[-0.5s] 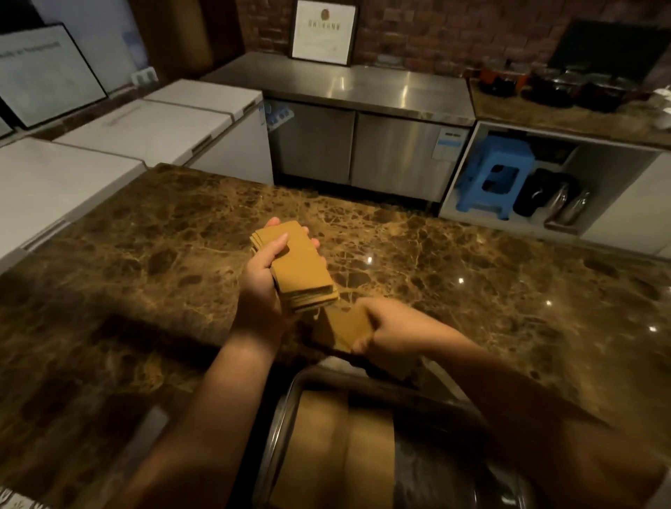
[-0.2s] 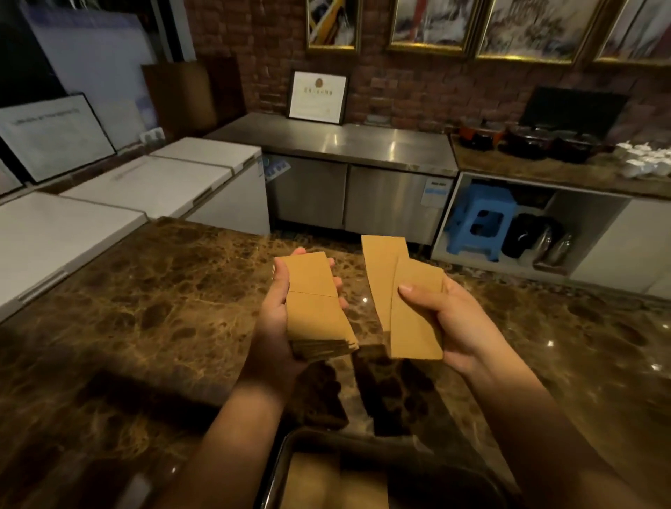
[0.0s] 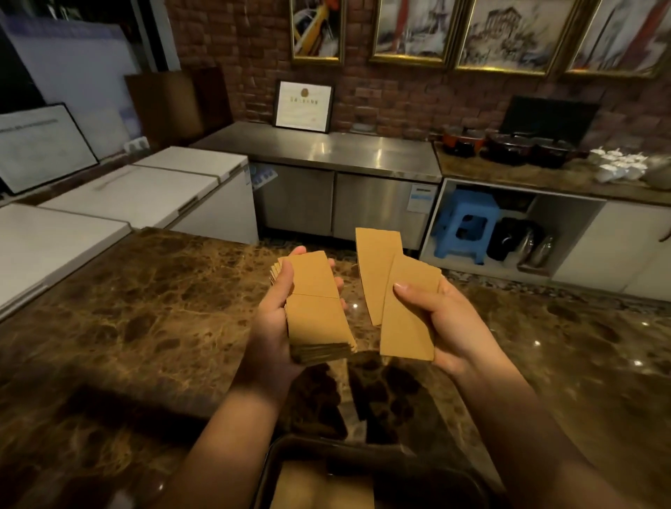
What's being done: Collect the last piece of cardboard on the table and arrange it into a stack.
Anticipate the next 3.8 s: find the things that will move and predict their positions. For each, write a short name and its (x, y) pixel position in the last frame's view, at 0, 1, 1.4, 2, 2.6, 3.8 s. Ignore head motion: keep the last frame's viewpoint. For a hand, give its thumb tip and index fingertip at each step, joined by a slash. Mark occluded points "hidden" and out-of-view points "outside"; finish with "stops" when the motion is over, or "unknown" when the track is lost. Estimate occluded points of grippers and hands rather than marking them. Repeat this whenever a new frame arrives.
stack of brown cardboard sleeves: (316, 305) (322, 299) (314, 303) (324, 306) (346, 315) (410, 291)
brown cardboard sleeve: (410, 309) (406, 303) (382, 312) (400, 288) (401, 302) hidden
brown cardboard sleeve: (376, 272) (354, 271) hidden hidden hidden hidden
left hand: (293, 261)/(313, 248) (323, 266)/(308, 241) (314, 282)/(310, 247) (316, 280)/(321, 256) (348, 287)/(351, 273) (410, 297)/(364, 239)
right hand: (393, 285)/(398, 265) (385, 284)/(393, 268) (381, 288)/(364, 274) (396, 298)/(400, 259) (403, 247)/(375, 250) (409, 311)/(422, 284)

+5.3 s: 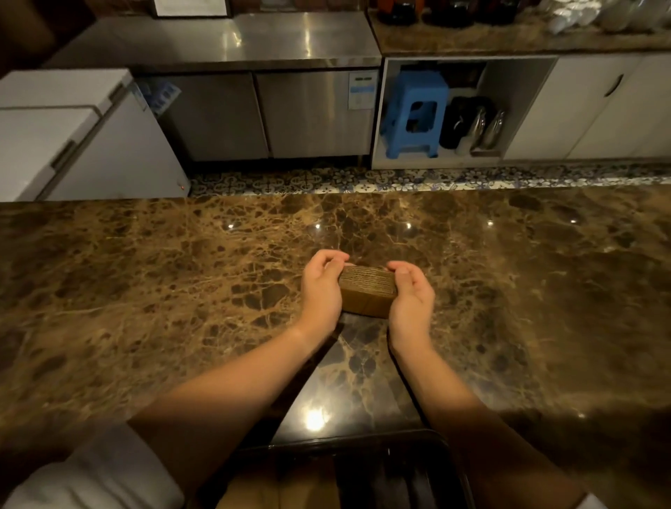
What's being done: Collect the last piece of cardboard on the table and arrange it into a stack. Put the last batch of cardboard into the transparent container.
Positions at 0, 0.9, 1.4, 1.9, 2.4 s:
stack of brown cardboard sleeves: (367, 290) (365, 352) outside outside outside
left hand: (337, 260)/(349, 262) (351, 382)/(281, 235) outside/(235, 332) outside/(188, 454) outside/(204, 459)
right hand: (400, 270)/(385, 265) (365, 434)/(403, 344) outside/(363, 405) outside/(412, 476) outside/(384, 503)

